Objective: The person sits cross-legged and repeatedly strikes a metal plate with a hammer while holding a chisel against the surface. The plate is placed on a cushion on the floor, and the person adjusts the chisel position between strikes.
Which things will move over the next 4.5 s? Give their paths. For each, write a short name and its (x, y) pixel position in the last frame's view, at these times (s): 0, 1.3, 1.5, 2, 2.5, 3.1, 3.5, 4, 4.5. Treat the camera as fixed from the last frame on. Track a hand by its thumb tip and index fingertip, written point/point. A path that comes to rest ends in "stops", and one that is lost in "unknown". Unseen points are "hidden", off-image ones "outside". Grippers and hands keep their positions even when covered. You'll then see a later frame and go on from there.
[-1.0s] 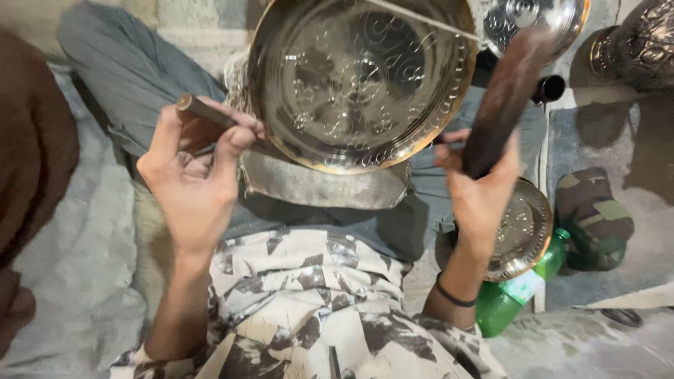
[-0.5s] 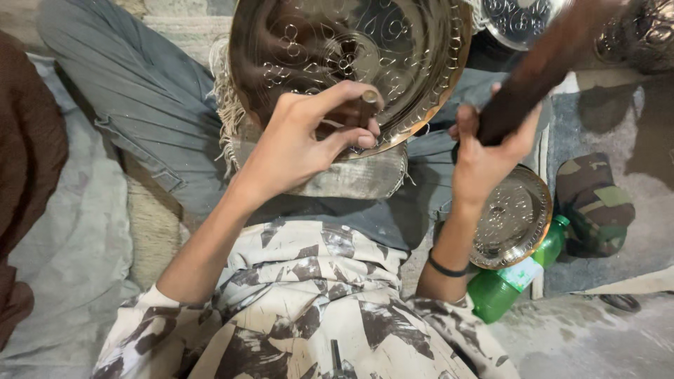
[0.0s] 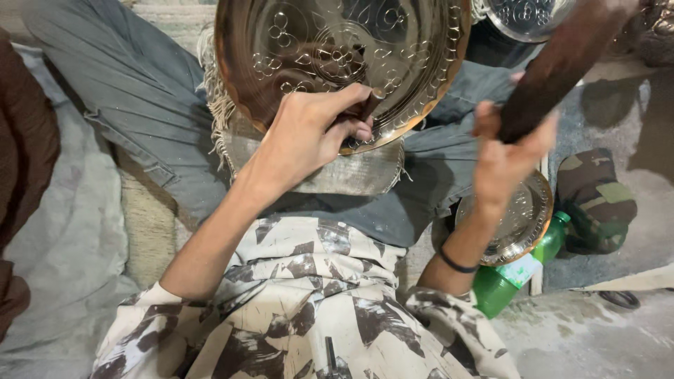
small metal chisel: (370, 106) (379, 134) (373, 137) (376, 124) (370, 120) (357, 102) (351, 102) (350, 103) (377, 122)
dark wooden mallet stick: (558, 68) (433, 145) (422, 144) (478, 117) (414, 108) (520, 34) (408, 35) (412, 33) (510, 89)
left hand: (359, 122)/(368, 99) (338, 146)/(384, 126) (337, 147)/(391, 129) (345, 135)/(383, 112) (344, 134)/(378, 108) (337, 124)/(354, 94) (336, 125)/(352, 101) (336, 127)/(348, 101) (349, 135)/(377, 115)
right hand: (489, 106)/(533, 88) (444, 154)/(486, 136) (438, 164)/(462, 141) (450, 146)/(531, 119) (438, 132)/(464, 92) (479, 86)/(540, 26) (440, 90)/(429, 31) (445, 89)/(427, 24) (440, 123)/(483, 76)

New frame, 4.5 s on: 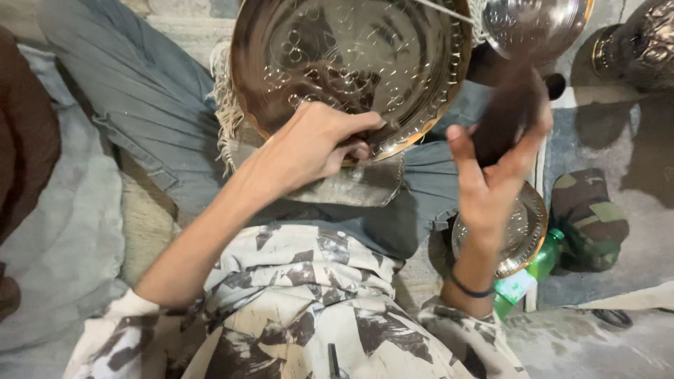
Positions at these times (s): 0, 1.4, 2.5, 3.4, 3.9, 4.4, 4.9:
small metal chisel: (377, 134) (375, 136) (338, 113) (332, 114) (363, 116) (374, 127) (383, 135)
dark wooden mallet stick: (508, 107) (493, 136) (379, 88) (528, 121) (521, 97) (418, 121) (433, 146)
left hand: (349, 146)/(378, 127) (340, 142)/(377, 124) (331, 133)/(337, 112) (344, 130)/(344, 97) (352, 134)/(368, 107) (353, 138)/(384, 117) (347, 148)/(391, 129)
right hand: (439, 138)/(481, 94) (447, 151)/(478, 124) (442, 113)/(430, 56) (461, 139)/(500, 125) (482, 138)/(518, 120) (438, 161)/(461, 134) (428, 181)/(456, 166)

